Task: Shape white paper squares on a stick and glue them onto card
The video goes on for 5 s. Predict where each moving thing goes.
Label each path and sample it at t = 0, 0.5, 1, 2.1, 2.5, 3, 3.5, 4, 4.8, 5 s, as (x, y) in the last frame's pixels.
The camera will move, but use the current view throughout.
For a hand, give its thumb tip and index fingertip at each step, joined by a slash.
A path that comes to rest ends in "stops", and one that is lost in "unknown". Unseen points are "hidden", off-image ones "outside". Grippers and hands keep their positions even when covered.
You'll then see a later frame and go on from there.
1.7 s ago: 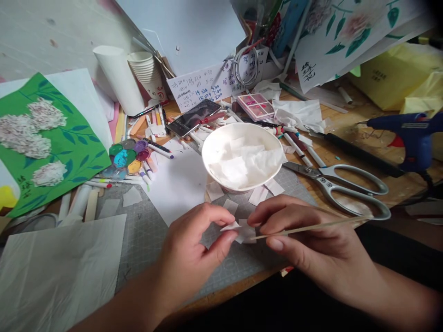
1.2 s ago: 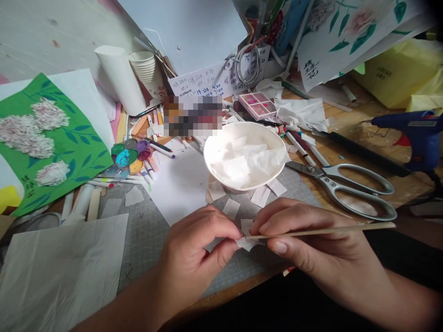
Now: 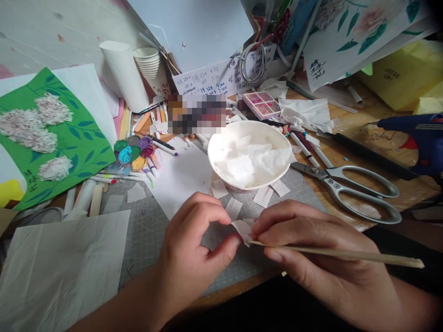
wooden craft stick with green writing: (336, 254) (335, 259) (327, 253) (354, 253) (340, 265) (335, 160) (329, 236) (331, 231) (341, 248) (343, 241)
white paper square: (243, 231) (242, 229) (240, 231) (231, 210) (230, 224) (227, 214) (226, 217) (231, 231) (232, 247) (235, 246)
left hand: (226, 228)/(230, 229) (238, 239)/(237, 252) (237, 235)/(236, 249) (226, 217)/(226, 234) (231, 222)/(229, 243) (221, 215)/(219, 237) (225, 226)/(232, 240) (239, 229)/(235, 233) (238, 234)/(234, 238) (240, 240)/(237, 248)
right hand: (267, 252)/(257, 253) (265, 254)/(254, 255) (265, 253)/(253, 254) (272, 239)/(262, 239) (256, 244)/(242, 245) (280, 157)/(275, 156) (256, 238)/(243, 244) (265, 240)/(259, 242) (265, 250)/(254, 251) (270, 248)/(260, 249)

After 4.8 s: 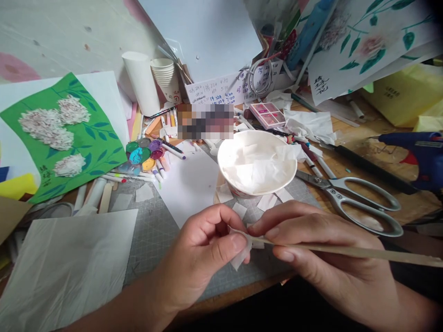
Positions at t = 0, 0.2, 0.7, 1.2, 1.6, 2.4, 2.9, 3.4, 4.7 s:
wooden craft stick with green writing: (346, 251) (347, 245) (343, 248) (342, 249) (343, 249) (344, 252) (344, 252) (346, 253) (336, 263)
white paper square: (242, 248) (245, 248) (242, 242) (240, 240) (239, 241) (240, 241) (241, 242) (243, 245) (251, 244)
left hand: (246, 237)/(242, 240) (249, 243)/(245, 250) (250, 240)/(244, 248) (249, 243)/(244, 249) (250, 243)/(245, 249) (250, 242)/(247, 247) (250, 245)/(246, 250) (252, 248)/(248, 253) (250, 245)/(247, 256)
right hand: (274, 251)/(265, 251) (279, 250)/(270, 250) (275, 259)/(268, 261) (280, 260)/(270, 261) (275, 259)/(267, 260) (277, 261)/(267, 263) (275, 259)/(267, 259) (277, 258)/(267, 257) (273, 261)/(262, 262)

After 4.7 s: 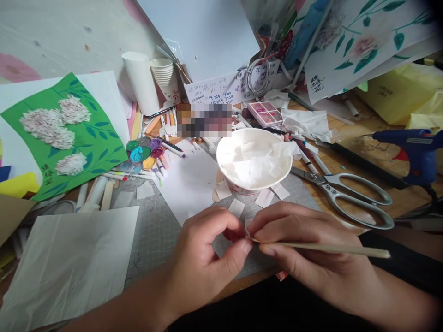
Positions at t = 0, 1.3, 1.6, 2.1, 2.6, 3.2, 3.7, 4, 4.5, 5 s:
wooden craft stick with green writing: (324, 248) outside outside (363, 185) (299, 229) (299, 212) (301, 212) (300, 214) (297, 217) (297, 202)
white paper square: (248, 234) (216, 184) hidden hidden hidden hidden hidden hidden hidden hidden
white paper square: hidden (252, 231) (252, 231) (252, 231) (252, 231) (254, 230) (251, 240) (251, 238) (246, 231) (238, 224)
left hand: (247, 236)/(245, 247) (204, 179)/(208, 191) (266, 145)/(280, 145) (269, 155)/(269, 166) (228, 212)/(236, 216) (246, 240)/(247, 228) (249, 235)/(246, 243) (246, 230)/(241, 235) (257, 251)/(241, 235) (237, 228)/(242, 225)
right hand: (268, 250)/(257, 249) (366, 141)/(356, 148) (418, 152)/(389, 158) (334, 198)/(332, 204) (277, 244)/(277, 245) (267, 231)/(259, 230) (278, 225)/(271, 227) (272, 229)/(266, 233) (262, 230)/(255, 235) (264, 214)/(261, 224)

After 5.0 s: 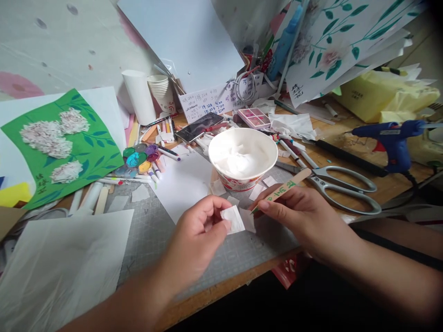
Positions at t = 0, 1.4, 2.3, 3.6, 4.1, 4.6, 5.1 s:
wooden craft stick with green writing: (284, 188) (285, 223) (294, 245) (289, 213) (304, 193) (320, 186) (313, 195)
white paper square: (233, 219) (231, 223) (229, 216) (239, 227) (242, 217) (257, 209) (251, 223)
white paper square: (248, 220) (247, 208) stops
left hand: (230, 221)/(235, 217) (233, 214)/(234, 225) (227, 207)/(223, 229) (236, 230)/(237, 240) (222, 218)/(221, 231) (222, 161)/(229, 158) (251, 224)/(248, 206)
right hand: (255, 203)/(254, 215) (265, 237)/(256, 232) (247, 246)/(228, 241) (254, 229)/(246, 234) (275, 209)/(271, 209) (289, 197)/(282, 205) (283, 210)/(279, 218)

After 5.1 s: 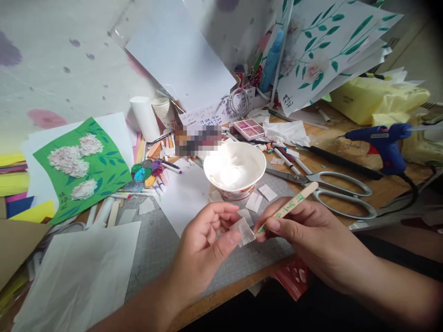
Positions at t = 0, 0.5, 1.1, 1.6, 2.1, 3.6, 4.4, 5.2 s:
wooden craft stick with green writing: (291, 205) (272, 203) (270, 208) (278, 216) (285, 220) (291, 223) (295, 225) (296, 226)
white paper square: (243, 231) (224, 227) (223, 229) (225, 233) (229, 235) stops
left hand: (239, 233)/(239, 216) (235, 229)/(234, 240) (234, 235)/(233, 242) (238, 240)/(236, 246) (242, 243)/(239, 248) (244, 240)/(240, 248) (245, 240)/(239, 253) (243, 233)/(238, 254)
right hand: (265, 220)/(263, 227) (248, 221)/(239, 224) (242, 226)/(231, 229) (248, 234)/(241, 235) (257, 240)/(249, 239) (259, 244)/(251, 247) (258, 246)/(248, 245) (259, 245)/(250, 251)

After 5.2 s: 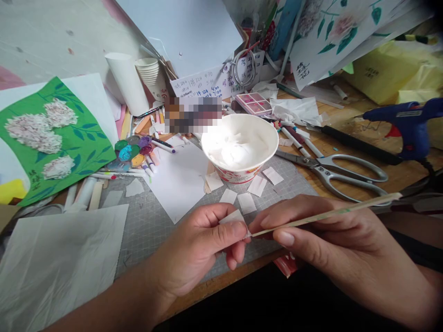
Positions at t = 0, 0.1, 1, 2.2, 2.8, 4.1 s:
wooden craft stick with green writing: (328, 215) (329, 217) (326, 213) (314, 199) (334, 186) (328, 201)
white paper square: (235, 222) (235, 221) (237, 226) (242, 224) (257, 214) (239, 221)
left hand: (250, 221)/(242, 244) (250, 220)/(240, 243) (223, 210)/(223, 209) (236, 228)/(233, 239) (222, 169)/(219, 145) (253, 228)/(246, 237)
right hand: (272, 237)/(261, 244) (271, 240)/(261, 241) (271, 232)/(259, 235) (269, 222)/(257, 223) (289, 200)/(281, 209) (279, 227)/(261, 225)

